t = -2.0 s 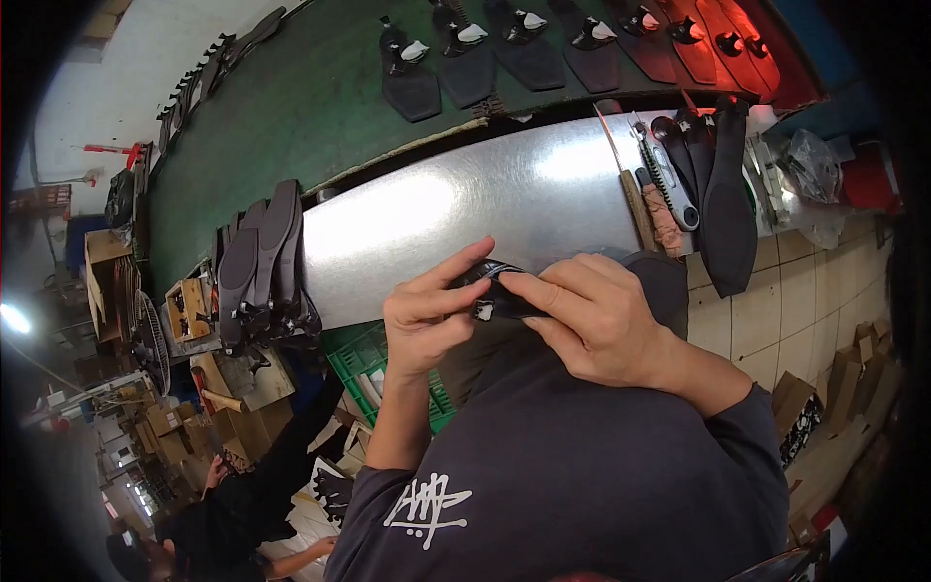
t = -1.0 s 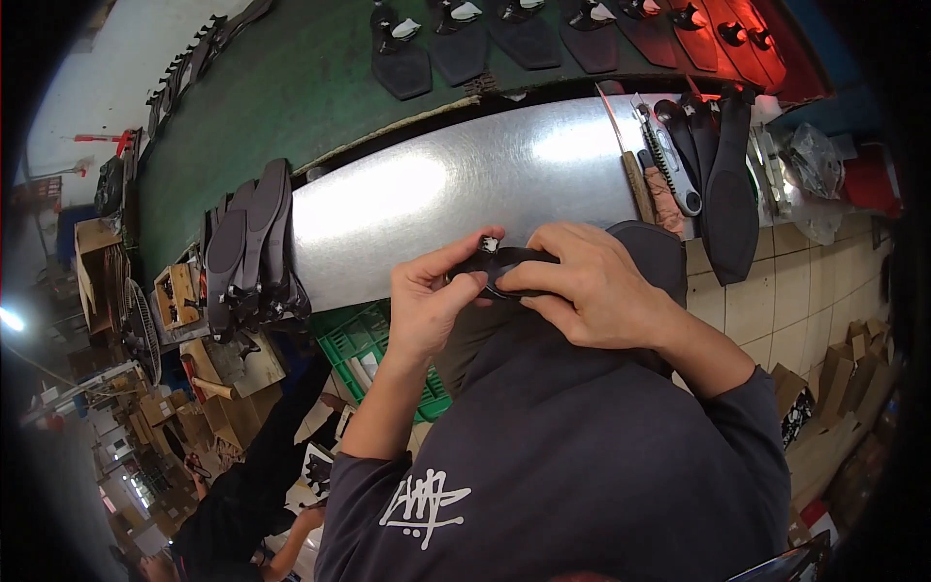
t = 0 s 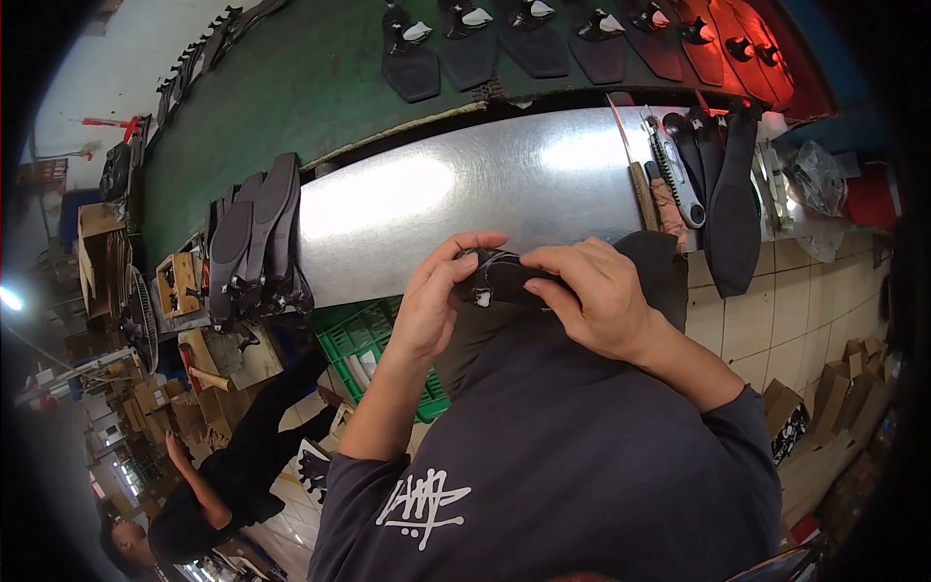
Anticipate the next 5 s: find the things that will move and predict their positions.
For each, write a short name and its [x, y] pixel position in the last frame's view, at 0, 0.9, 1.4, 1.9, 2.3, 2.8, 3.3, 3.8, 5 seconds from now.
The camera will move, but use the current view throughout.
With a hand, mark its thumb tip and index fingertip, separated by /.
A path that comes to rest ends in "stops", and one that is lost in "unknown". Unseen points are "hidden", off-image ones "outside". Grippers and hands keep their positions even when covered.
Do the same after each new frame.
black shoe sole with heel: [553, 279] [566, 284] [560, 290] [544, 254] [569, 253] [534, 199] [530, 190] [520, 178] [475, 173]
left hand: [470, 257]/[495, 234] [494, 272]/[504, 269] [483, 258]/[500, 283] [430, 243]/[481, 262] [437, 230]/[490, 258] [399, 222]/[455, 239] [434, 237]/[467, 231] [450, 224]/[466, 218] [423, 228]/[441, 221]
right hand: [533, 286]/[537, 262] [525, 289]/[539, 283] [523, 293]/[525, 285] [502, 290]/[489, 275] [497, 287]/[497, 279] [505, 276]/[498, 260] [490, 267]/[479, 257] [488, 262]/[488, 251] [580, 184]/[586, 174]

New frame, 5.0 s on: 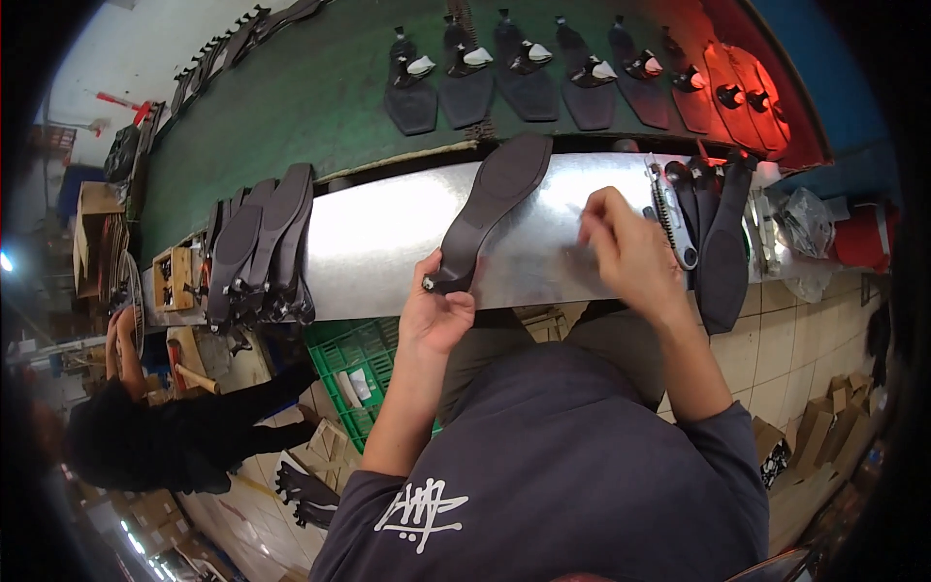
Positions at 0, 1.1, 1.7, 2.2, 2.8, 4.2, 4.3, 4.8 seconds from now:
black shoe sole with heel: [489, 204] [539, 217] [542, 222] [485, 188] [450, 214] [244, 222] stops
thin metal tool with wooden handle: [647, 215] [511, 315] [513, 302] [484, 348] [499, 307] [572, 252] [578, 246] [636, 213]
left hand: [433, 251]/[450, 246] [418, 245]/[472, 252] [392, 259]/[461, 267] [389, 239]/[448, 248] [391, 244]/[467, 254] [257, 236]/[248, 231] [242, 239]/[234, 230] [275, 173]/[258, 173]
right hand: [589, 224]/[596, 216] [515, 307]/[507, 265] [522, 305]/[519, 296] [495, 354]/[500, 347] [505, 312]/[513, 313] [580, 263]/[570, 247] [588, 259]/[576, 241] [644, 223]/[639, 190]

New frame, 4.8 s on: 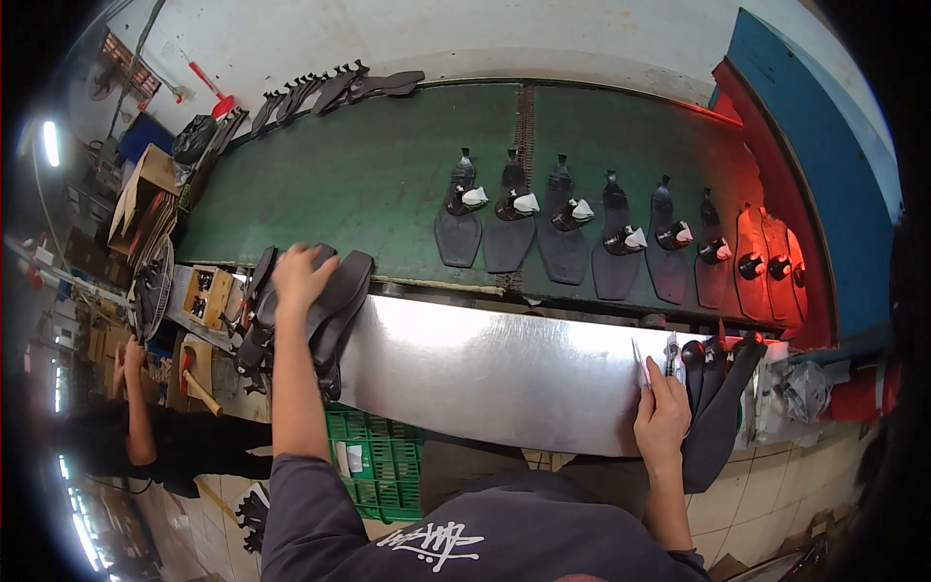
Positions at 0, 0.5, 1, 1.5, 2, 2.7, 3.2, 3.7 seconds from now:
black shoe sole: [458, 223] [458, 223] [447, 228] [604, 406] [571, 444] [563, 450] [568, 455] [567, 461]
glossy black heel with white top: [467, 199] [454, 206] [429, 211] [545, 439] [522, 440] [526, 436] [528, 437] [534, 444]
left hand: [336, 259]/[319, 250] [455, 208]/[438, 202] [438, 215]/[427, 199] [529, 435]/[539, 411] [509, 435]/[520, 401] [513, 443]/[520, 409] [511, 448]/[519, 414] [506, 452]/[518, 424]
right hand: [650, 391]/[652, 363] [640, 391]/[644, 367] [634, 389]/[639, 377] [586, 438]/[615, 411] [565, 467]/[587, 420] [561, 474]/[566, 436] [565, 472]/[569, 435] [558, 473]/[562, 438]

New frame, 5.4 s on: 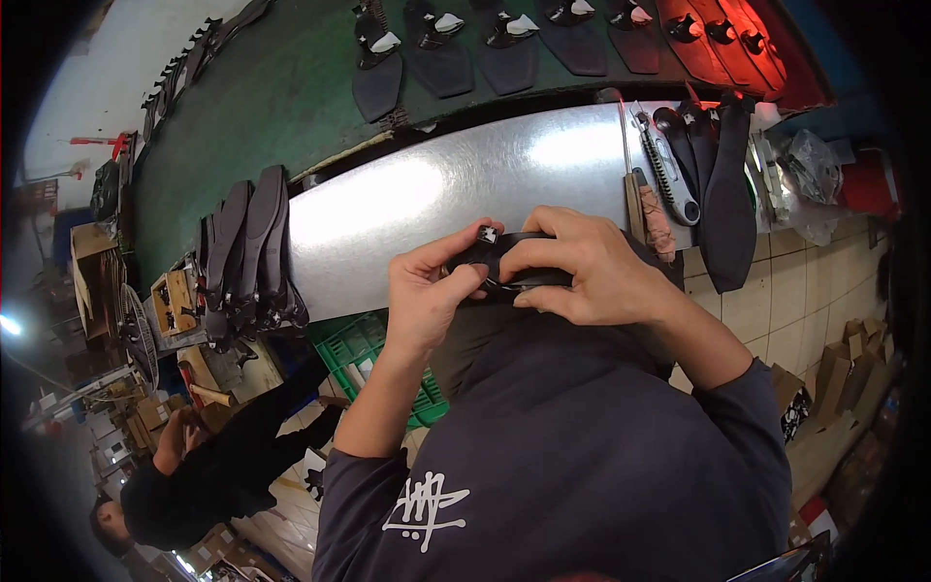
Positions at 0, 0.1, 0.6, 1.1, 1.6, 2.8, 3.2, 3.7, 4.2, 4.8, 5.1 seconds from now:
black shoe sole: [553, 265] [552, 265] [550, 261] [544, 276] [547, 281] [462, 185] [472, 167] [506, 189] [526, 207] [515, 193] [408, 145]
glossy black heel with white top: [483, 259] [483, 258] [475, 254] [471, 279] [470, 285] [431, 272] [441, 283] [450, 285] [440, 285] [439, 271] [452, 283]
thin metal tool with wooden handle: [630, 178] [630, 178] [630, 178] [630, 178] [630, 178] [597, 157] [494, 293] [508, 260] [510, 278] [476, 353] [488, 289]
left hand: [478, 267]/[482, 222] [479, 264]/[484, 223] [476, 262]/[480, 217] [474, 278]/[493, 246] [486, 269]/[492, 258] [409, 250]/[432, 238] [418, 233]/[446, 233] [407, 239]/[446, 246] [367, 254]/[444, 258] [370, 235]/[439, 243] [398, 227]/[446, 241]
right hand: [531, 295]/[517, 272] [528, 298]/[520, 271] [522, 290]/[522, 274] [530, 282]/[524, 253] [520, 284]/[521, 257] [603, 159]/[614, 159] [508, 291]/[482, 241] [516, 272]/[495, 246] [513, 275]/[488, 273] [498, 336]/[493, 332] [495, 290]/[508, 290]

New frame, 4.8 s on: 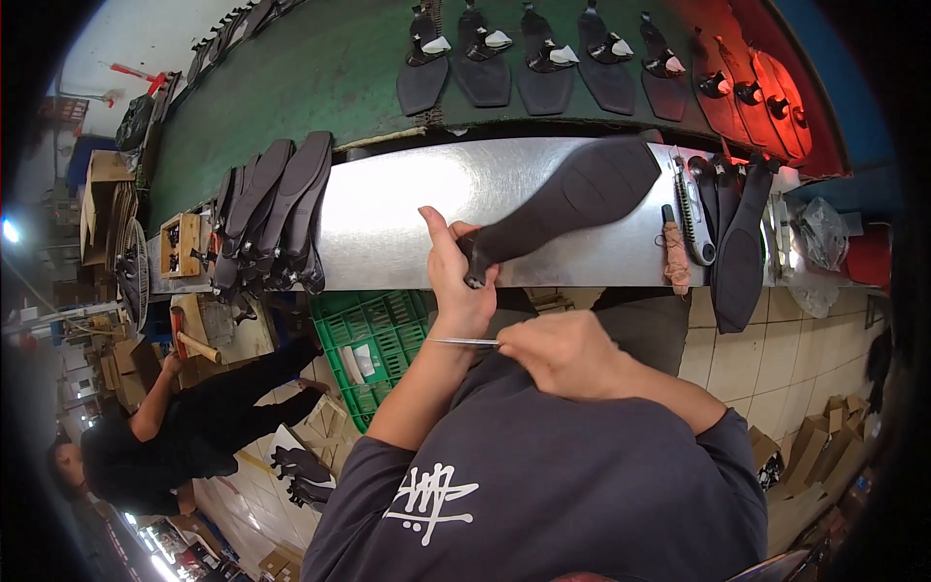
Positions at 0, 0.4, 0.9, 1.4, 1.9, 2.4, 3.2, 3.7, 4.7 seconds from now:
black shoe sole: [553, 208] [466, 140] [473, 157] [524, 198] [524, 191] [215, 208] [234, 193] stops
glossy black heel with white top: [474, 262] [488, 274] [490, 276] [508, 279] [508, 264] [194, 270] hidden hidden hidden
black shoe sole: [422, 74] [422, 74] [422, 74] [422, 74] [422, 74] [422, 74] [422, 74] [392, 67] [675, 262]
glossy black heel with white top: [428, 49] [428, 49] [428, 49] [428, 49] [428, 49] [428, 49] [408, 64] [375, 70] [452, 190]
thin metal tool with wooden handle: [499, 343] [524, 283] [514, 299] [542, 270] [564, 234] [584, 201] hidden hidden hidden
left hand: [416, 213]/[479, 236] [447, 210]/[491, 233] [442, 205]/[486, 233] [494, 245]/[518, 253] [492, 242]/[502, 235] [182, 247]/[188, 240] [403, 63]/[395, 59] [405, 56]/[390, 53] [473, 197]/[491, 186]
right hand: [521, 332]/[518, 327] [528, 287]/[539, 290] [517, 310]/[536, 312] [518, 297]/[515, 248] [507, 288]/[497, 241] [585, 227]/[570, 184] [641, 215]/[644, 183] [634, 205]/[653, 167] [671, 183]/[660, 183]

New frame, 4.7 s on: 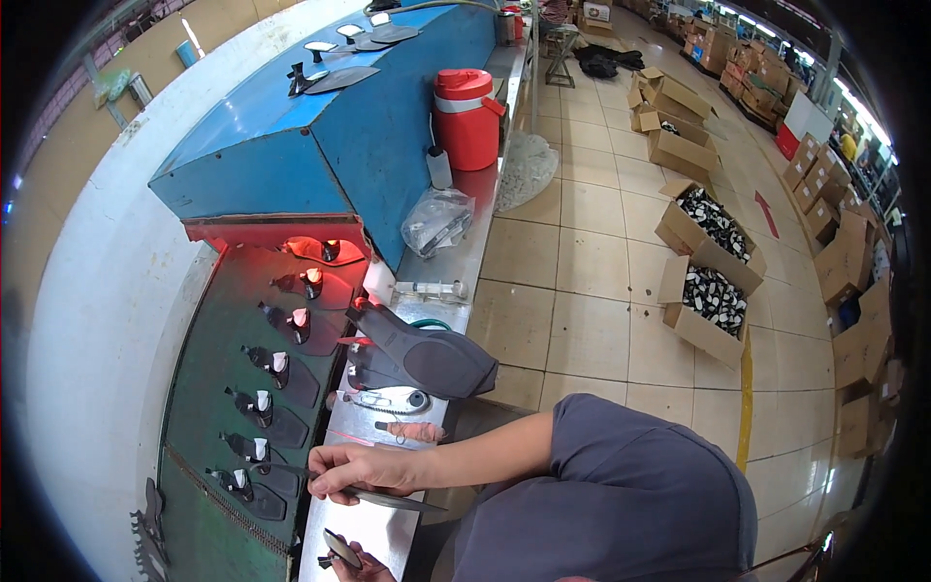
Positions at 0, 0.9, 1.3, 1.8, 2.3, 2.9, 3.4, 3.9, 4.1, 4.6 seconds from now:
black shoe sole: [371, 495] [378, 519] [386, 538] [389, 538] [391, 537] [397, 538] [405, 530] stops
glossy black heel with white top: [339, 551] [373, 546] [368, 556] [371, 557] [371, 557] [371, 561] [380, 561] stops
left hand: [335, 556]/[334, 539] [373, 556]/[357, 543] [371, 565]/[350, 552] [376, 566]/[355, 553] [379, 566]/[357, 554] [393, 570]/[364, 557] [399, 574]/[373, 558] [385, 560]/[366, 539] stops
right hand: [317, 487]/[326, 479] [397, 528]/[356, 512] [401, 546]/[359, 537] [403, 545]/[362, 538] [404, 545]/[363, 539] [402, 547]/[362, 547] [407, 550]/[370, 549] [399, 538]/[379, 536] [406, 540]/[392, 542] [415, 545]/[397, 543]

